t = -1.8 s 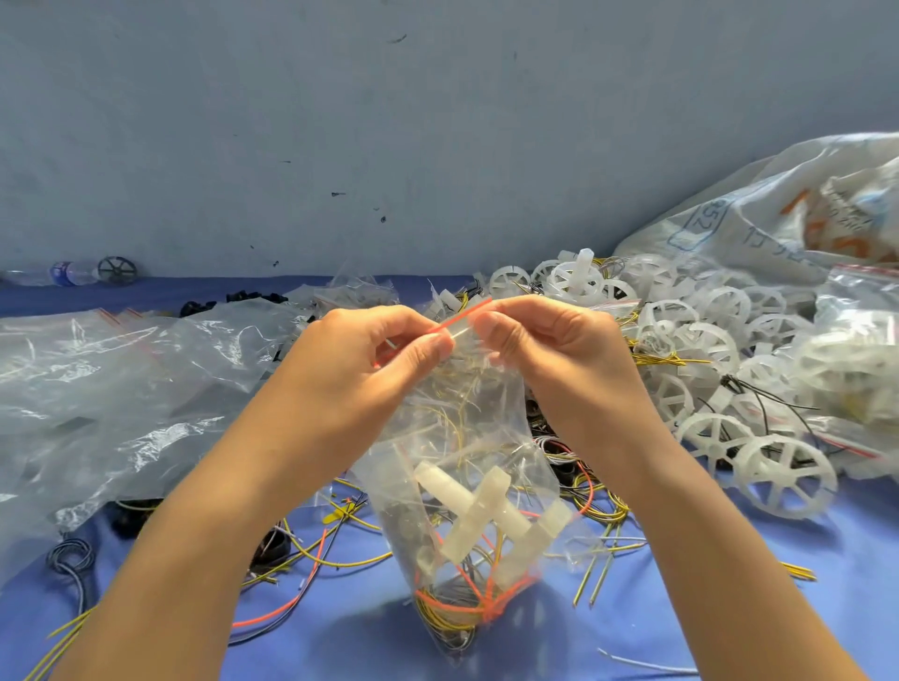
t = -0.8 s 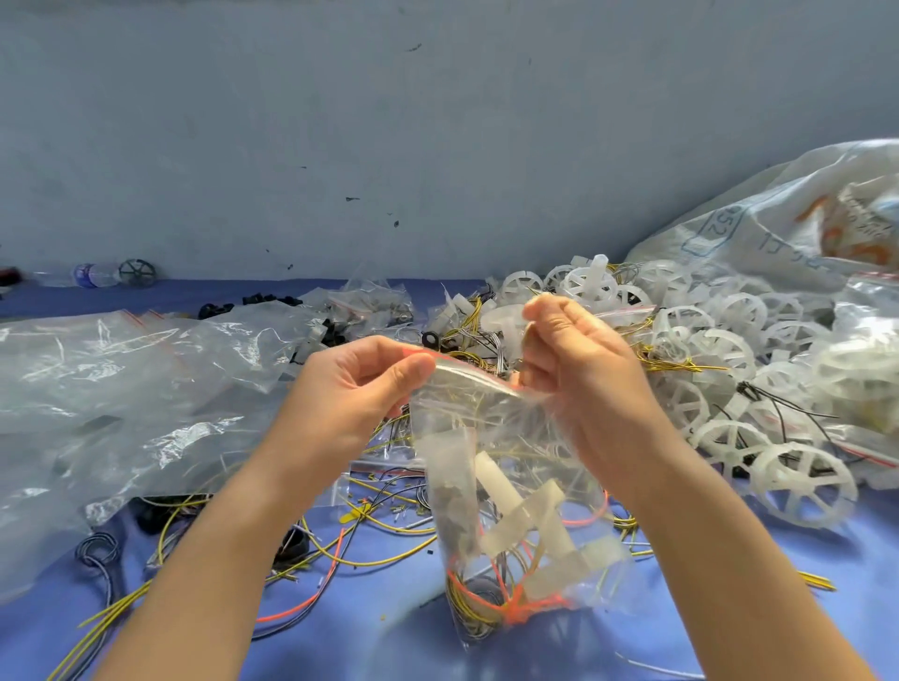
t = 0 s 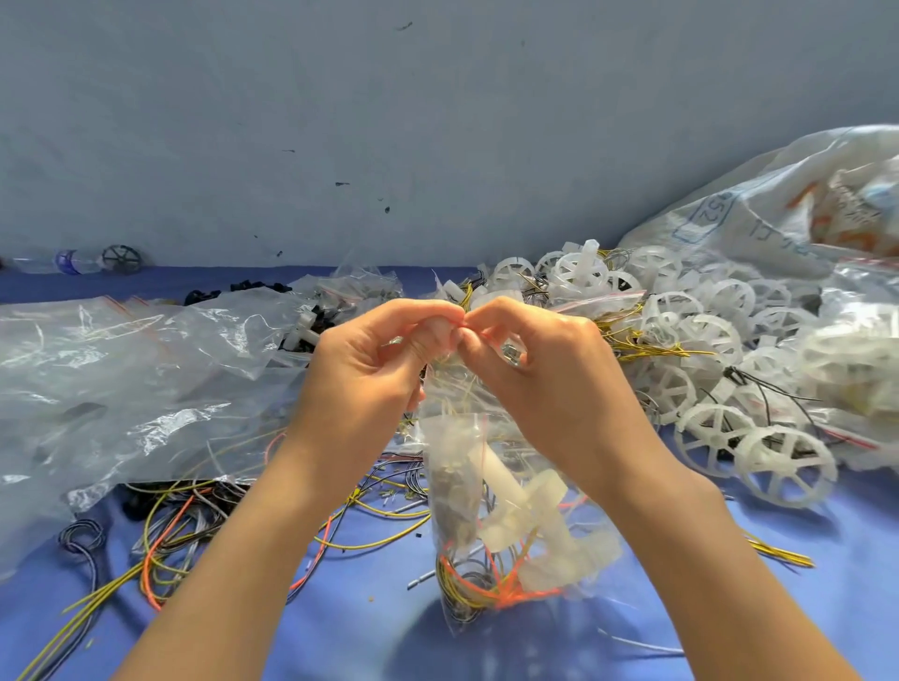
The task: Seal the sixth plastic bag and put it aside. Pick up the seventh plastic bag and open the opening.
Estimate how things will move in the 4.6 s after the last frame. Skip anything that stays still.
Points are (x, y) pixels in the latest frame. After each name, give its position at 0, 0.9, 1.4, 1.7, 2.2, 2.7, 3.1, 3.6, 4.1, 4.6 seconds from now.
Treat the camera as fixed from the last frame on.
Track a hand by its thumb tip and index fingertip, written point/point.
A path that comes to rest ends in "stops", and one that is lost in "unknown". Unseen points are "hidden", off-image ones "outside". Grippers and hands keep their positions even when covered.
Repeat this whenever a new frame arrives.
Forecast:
clear zip bag filled with white wheels and wires: (513, 484) (485, 457) (479, 434) (586, 414) outside outside outside outside outside outside
left hand: (451, 323)/(467, 317) (407, 296)/(420, 298) (379, 288)/(393, 293) (497, 326)/(508, 333) unknown
right hand: (460, 331)/(461, 335) (546, 335)/(542, 342) (588, 302)/(581, 302) (734, 246)/(719, 245) unknown

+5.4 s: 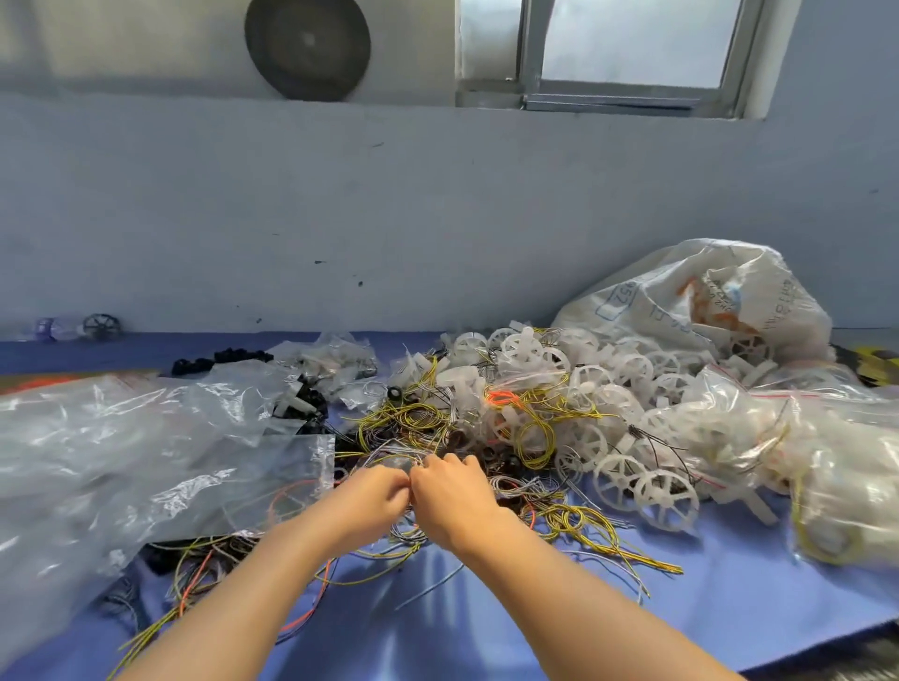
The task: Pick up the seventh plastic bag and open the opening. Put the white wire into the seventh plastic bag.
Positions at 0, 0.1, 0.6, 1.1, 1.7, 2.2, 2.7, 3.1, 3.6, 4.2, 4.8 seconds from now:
clear plastic zip bag: (260, 477) (260, 477) (260, 477) (229, 494) (245, 490) (479, 458) (529, 453) (600, 478) (571, 580) (554, 568) (558, 573)
left hand: (402, 489)/(397, 511) (402, 500)/(402, 521) (354, 532)/(375, 523) (311, 500)/(285, 489) (302, 468)/(308, 488) (515, 496)/(518, 507) (473, 463)/(474, 470) (520, 484)/(540, 472) (497, 542)/(515, 529) (540, 540)/(545, 534) (518, 552)/(513, 515)
right hand: (425, 489)/(421, 478) (424, 497)/(422, 487) (378, 533)/(375, 509) (372, 538)/(364, 511) (435, 513)/(420, 486) (514, 473)/(489, 478) (575, 453)/(560, 450) (505, 508)/(507, 461) (487, 512)/(477, 469) (591, 492)/(596, 527) (615, 505)/(603, 491)

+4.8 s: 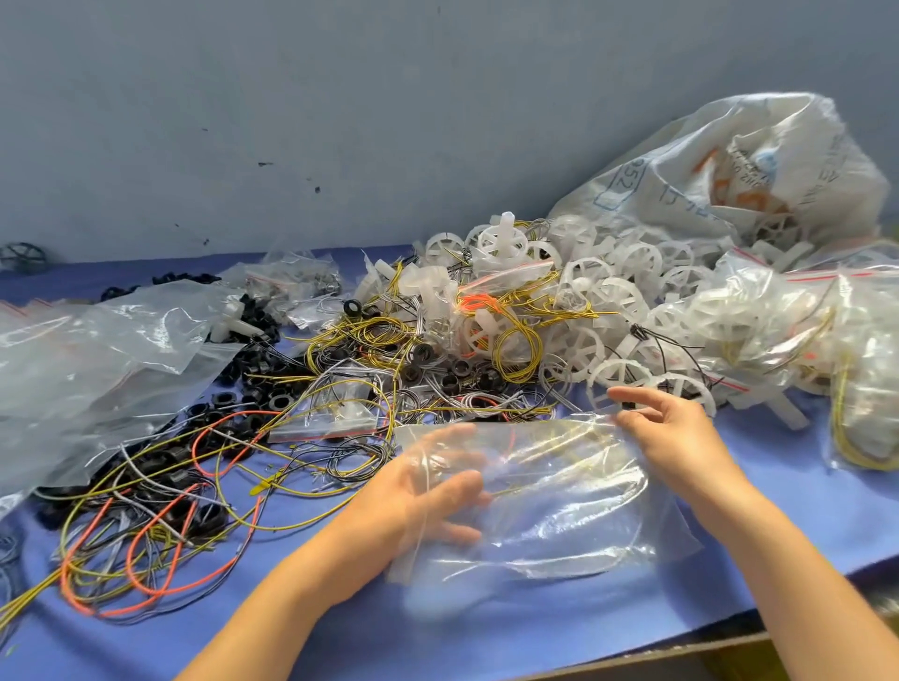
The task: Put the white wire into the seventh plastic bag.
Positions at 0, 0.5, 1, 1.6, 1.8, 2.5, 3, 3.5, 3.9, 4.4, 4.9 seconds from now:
clear plastic zip bag: (541, 498) (518, 500) (478, 503) (564, 513) (568, 517) (575, 505) stops
coiled white wire: hidden hidden hidden (497, 403) (497, 403) (497, 403) (442, 399) (455, 376) (397, 351) (405, 371) (421, 354)
short straight yellow wire bundle: hidden hidden hidden hidden hidden hidden hidden (438, 345) (458, 347) hidden hidden
left hand: (487, 478)/(485, 433) (461, 458)/(473, 461) (322, 402)/(341, 399) (453, 402)/(474, 382) (470, 411)/(482, 386) (369, 418)/(368, 388) (403, 395)/(408, 372) (445, 375)/(451, 358) (361, 351)/(375, 359) (378, 359)/(390, 361) (420, 378)/(454, 375)
right hand: (614, 415)/(600, 400) (596, 374)/(573, 359) (453, 444)/(450, 409) (557, 441)/(543, 424) (550, 430)/(535, 411) (465, 392)/(453, 375) (469, 398)/(472, 386) (469, 375)/(457, 361) (489, 346)/(483, 327) (426, 395)/(408, 381) (420, 390)/(400, 378)

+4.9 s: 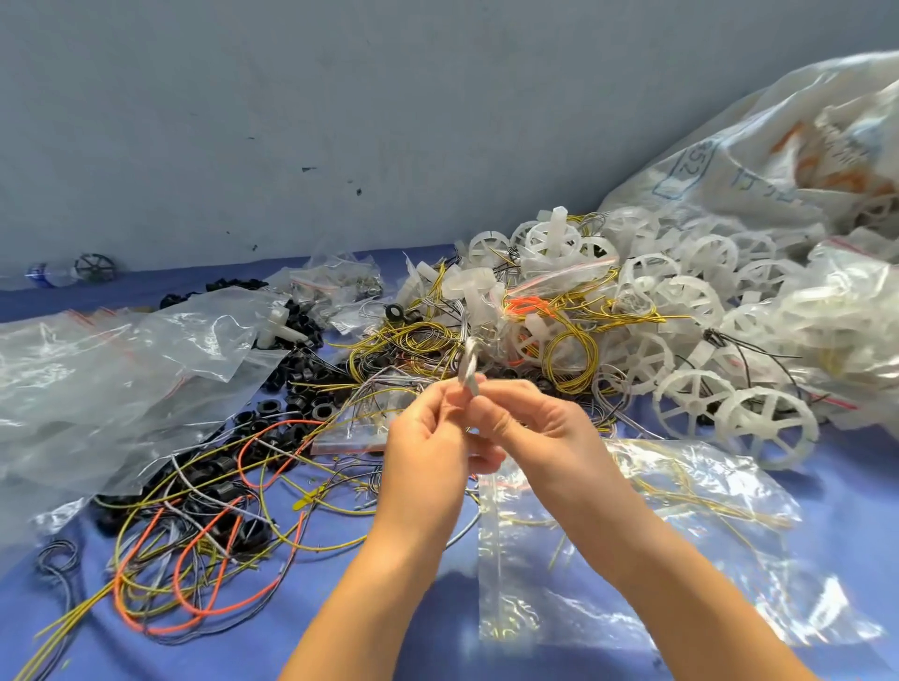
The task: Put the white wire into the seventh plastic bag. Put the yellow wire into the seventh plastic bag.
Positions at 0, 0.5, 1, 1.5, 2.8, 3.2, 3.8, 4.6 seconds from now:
clear plastic zip bag: (649, 545) (649, 545) (649, 545) (649, 545) (693, 571) (680, 565) (608, 519) (610, 555)
coiled white wire: (469, 368) (503, 352) (499, 399) (434, 459) hidden hidden (719, 568) (719, 568)
coiled yellow wire: (569, 358) (569, 358) (569, 358) (569, 358) (569, 358) (569, 358) (569, 358) (573, 326)
left hand: (468, 394)/(506, 392) (503, 391)/(535, 387) (455, 422)/(475, 408) (382, 463)/(396, 473) unknown
right hand: (470, 410)/(447, 395) (488, 377)/(458, 362) (484, 394)/(449, 409) (517, 450)/(467, 439) (543, 474)/(512, 476) (514, 472)/(487, 468) (610, 418)/(587, 396) (642, 373)/(628, 348)

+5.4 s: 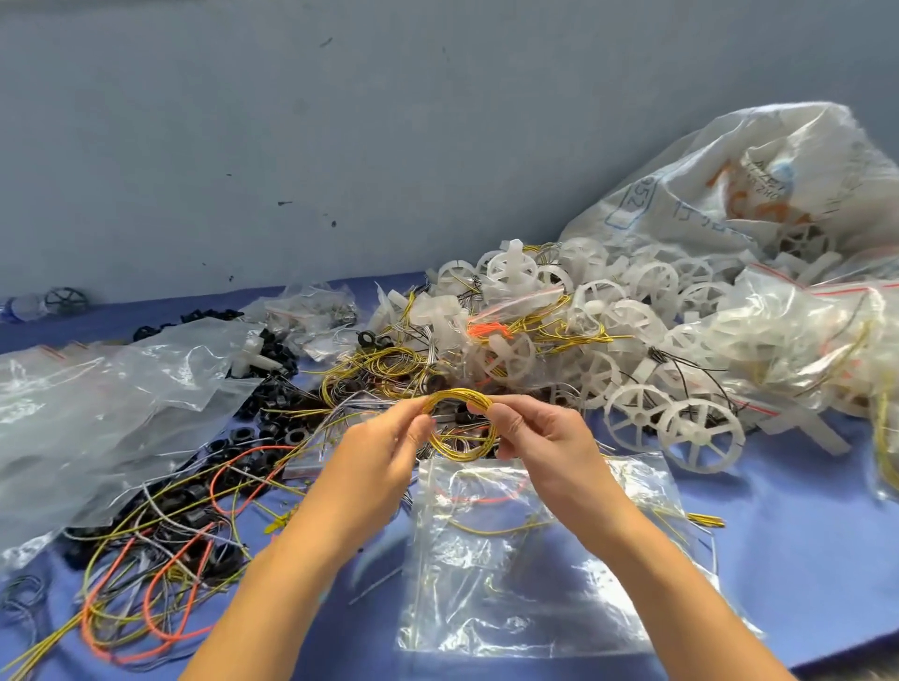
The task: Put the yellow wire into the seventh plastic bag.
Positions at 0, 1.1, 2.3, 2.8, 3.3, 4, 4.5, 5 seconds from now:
clear plastic zip bag: (555, 557) (555, 557) (557, 553) (580, 575) (550, 581) (527, 545) stops
coiled yellow wire: (461, 424) (477, 386) (549, 503) (580, 547) (622, 608) stops
red-striped zip bag of white wheels and orange wire: (478, 331) (478, 331) (478, 331) (478, 331) (478, 331) (499, 304) (481, 325) (456, 402)
left hand: (428, 416)/(445, 414) (461, 423)/(488, 419) (432, 539)/(468, 537) unknown
right hand: (492, 407)/(473, 406) (467, 416)/(452, 408) (429, 511)/(413, 519) (456, 517)/(435, 533) (539, 461)/(508, 445) (541, 386)/(521, 370) (548, 390)/(529, 376) (550, 392)/(533, 377)

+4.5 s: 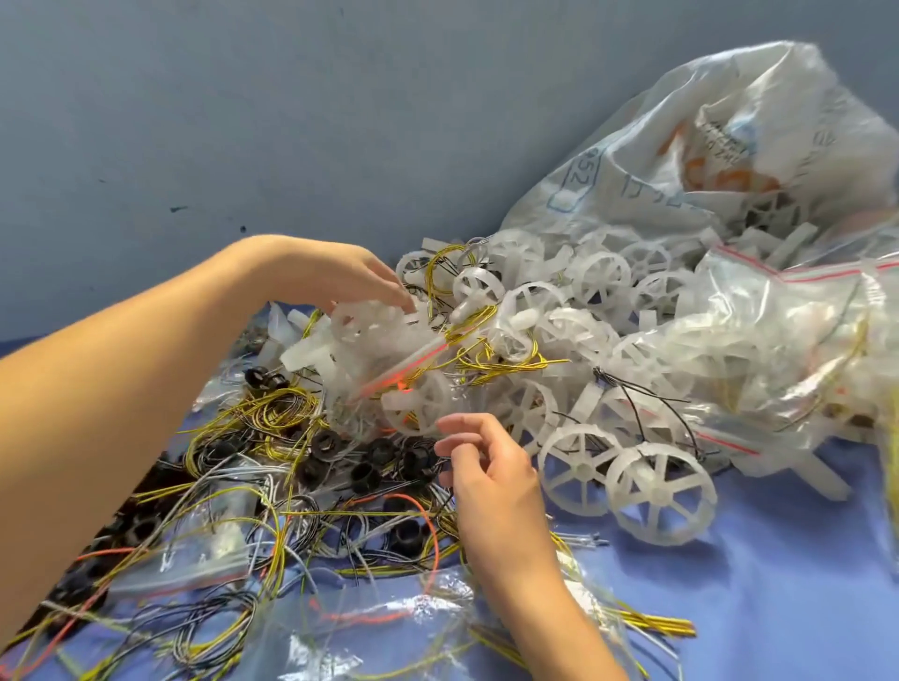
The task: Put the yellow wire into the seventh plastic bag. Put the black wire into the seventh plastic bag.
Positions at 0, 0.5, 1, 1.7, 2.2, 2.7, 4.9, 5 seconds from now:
clear plastic zip bag: (428, 632) (428, 632) (428, 632) (428, 632) (428, 632) (428, 632) outside outside
coiled black wire: hidden (398, 310) (409, 305) (273, 443) (143, 594) (162, 538) hidden hidden
red-striped zip bag of white wheels and orange wire: (377, 358) (327, 474) stops
left hand: (419, 301)/(403, 310) (357, 301)/(348, 319) (395, 282)/(376, 286) (238, 419)/(280, 385) (59, 511)/(104, 489) (160, 528)/(197, 543) unknown
right hand: (461, 446)/(431, 432) (463, 448)/(436, 433) (477, 438)/(448, 424) (298, 478)/(270, 461) (225, 624)/(194, 617) (146, 619)/(117, 593) outside outside

